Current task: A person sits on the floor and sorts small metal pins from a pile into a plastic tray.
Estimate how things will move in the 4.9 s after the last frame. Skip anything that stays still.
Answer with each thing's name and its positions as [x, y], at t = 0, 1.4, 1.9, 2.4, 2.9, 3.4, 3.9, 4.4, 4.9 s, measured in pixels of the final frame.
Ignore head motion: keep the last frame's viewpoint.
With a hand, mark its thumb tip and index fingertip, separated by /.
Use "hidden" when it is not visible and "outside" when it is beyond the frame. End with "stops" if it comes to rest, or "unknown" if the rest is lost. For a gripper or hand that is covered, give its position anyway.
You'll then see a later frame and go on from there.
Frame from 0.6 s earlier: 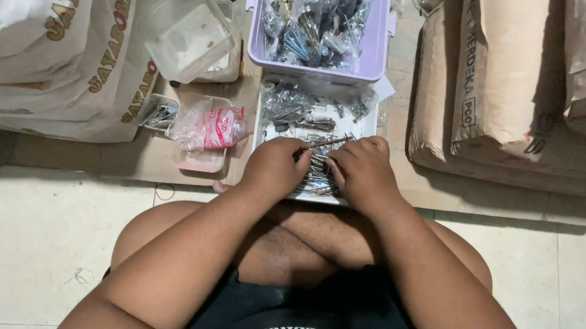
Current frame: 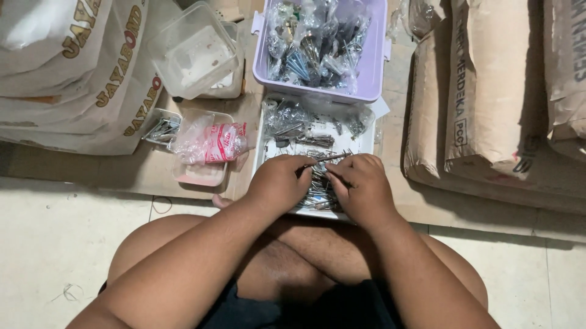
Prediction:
long rusty metal nail: [329, 158] [328, 164] [336, 178] stops
left hand: [305, 168]/[311, 160] [306, 181]/[309, 171] [306, 195]/[305, 179] [300, 189]/[300, 176] [306, 189]/[304, 183] [305, 189]/[304, 181] [306, 185]/[301, 174] [306, 178]/[303, 172] [301, 175]/[299, 170]
right hand: [332, 176]/[328, 167] [364, 196]/[362, 178] [354, 185]/[361, 165] [356, 188]/[360, 178] [350, 192]/[354, 186] [353, 189]/[358, 185] [350, 189]/[356, 186] [345, 189]/[350, 186] [362, 188]/[361, 179]

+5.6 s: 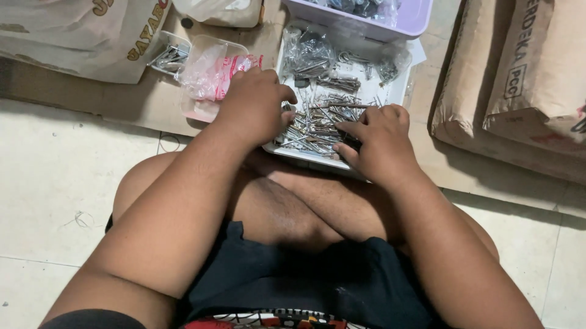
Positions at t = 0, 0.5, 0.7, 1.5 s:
left hand: [290, 116]/[288, 104] [319, 124]/[316, 115] [318, 120]/[319, 123] [308, 100]/[308, 95]
right hand: [340, 148]/[342, 129] [353, 151]/[356, 143] [358, 151]/[360, 141] [373, 132]/[374, 124]

